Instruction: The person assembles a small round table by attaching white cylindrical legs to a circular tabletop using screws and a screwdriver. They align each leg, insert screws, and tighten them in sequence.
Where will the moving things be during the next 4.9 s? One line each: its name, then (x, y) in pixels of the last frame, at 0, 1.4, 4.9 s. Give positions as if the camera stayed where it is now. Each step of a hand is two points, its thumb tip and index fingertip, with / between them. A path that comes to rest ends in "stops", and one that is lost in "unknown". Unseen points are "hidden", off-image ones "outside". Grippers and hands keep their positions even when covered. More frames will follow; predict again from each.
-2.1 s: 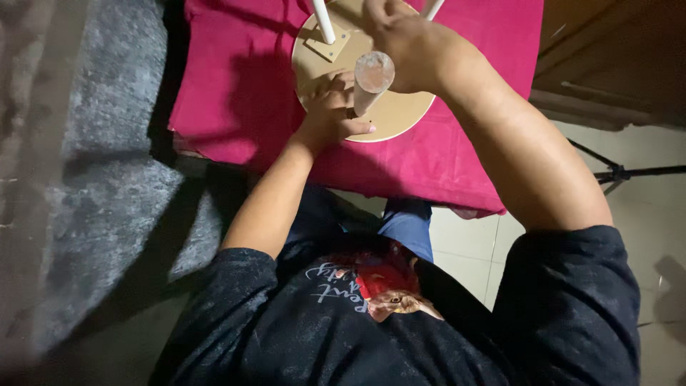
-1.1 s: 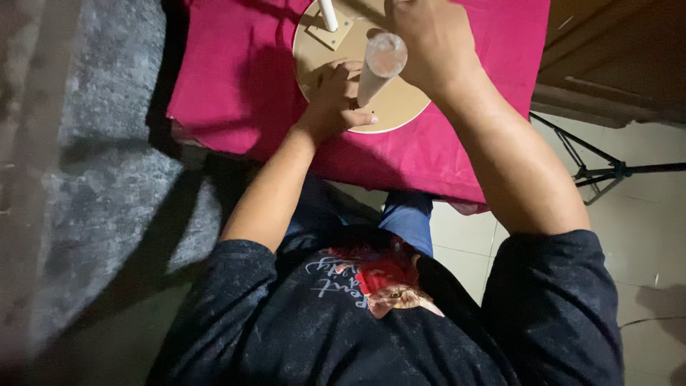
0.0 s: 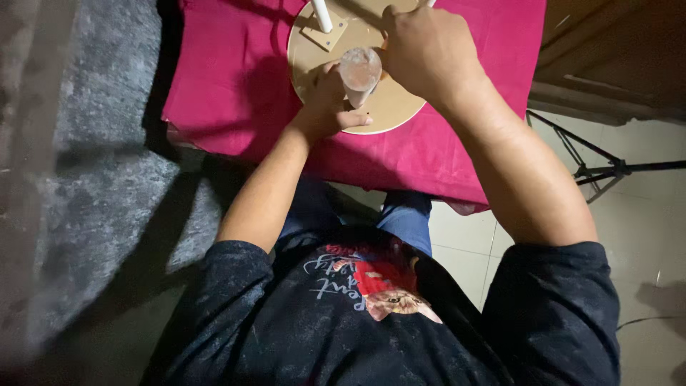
orange-handled screwdriver: (385, 46) (375, 75) hidden
left hand: (368, 125)/(358, 66) (372, 125)/(362, 83) (360, 120)/(361, 85)
right hand: (395, 49)/(402, 31) (372, 53)/(390, 27) unknown

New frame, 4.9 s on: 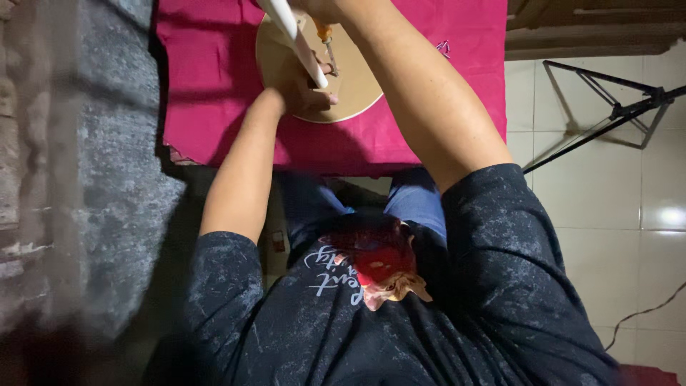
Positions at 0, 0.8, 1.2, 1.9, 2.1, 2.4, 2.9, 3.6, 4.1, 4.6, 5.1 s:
left hand: (335, 106)/(331, 73) (343, 102)/(326, 83) (342, 101)/(330, 73) (350, 103)/(337, 69) (349, 102)/(336, 67) (348, 104)/(337, 72) (349, 102)/(337, 71) (348, 104)/(332, 73) stops

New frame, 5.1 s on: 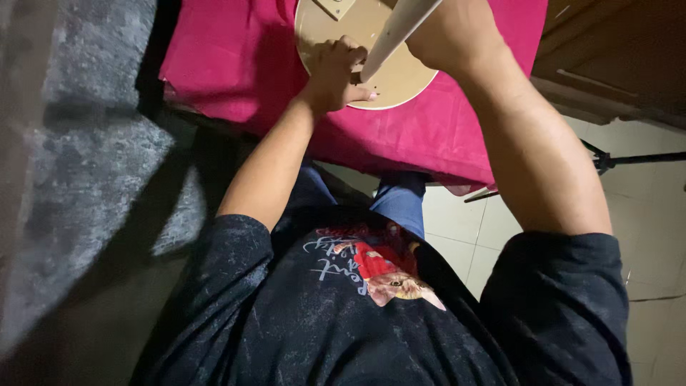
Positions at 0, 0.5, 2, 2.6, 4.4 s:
small round wooden table with white legs: (371, 33) (371, 33) (371, 33) (371, 33) (391, 46)
orange-handled screwdriver: hidden hidden hidden (537, 28) (515, 35)
left hand: (372, 99)/(368, 59) (373, 94)/(368, 52) (381, 102)/(374, 52) (381, 112)/(369, 60) (333, 34)/(303, 8)

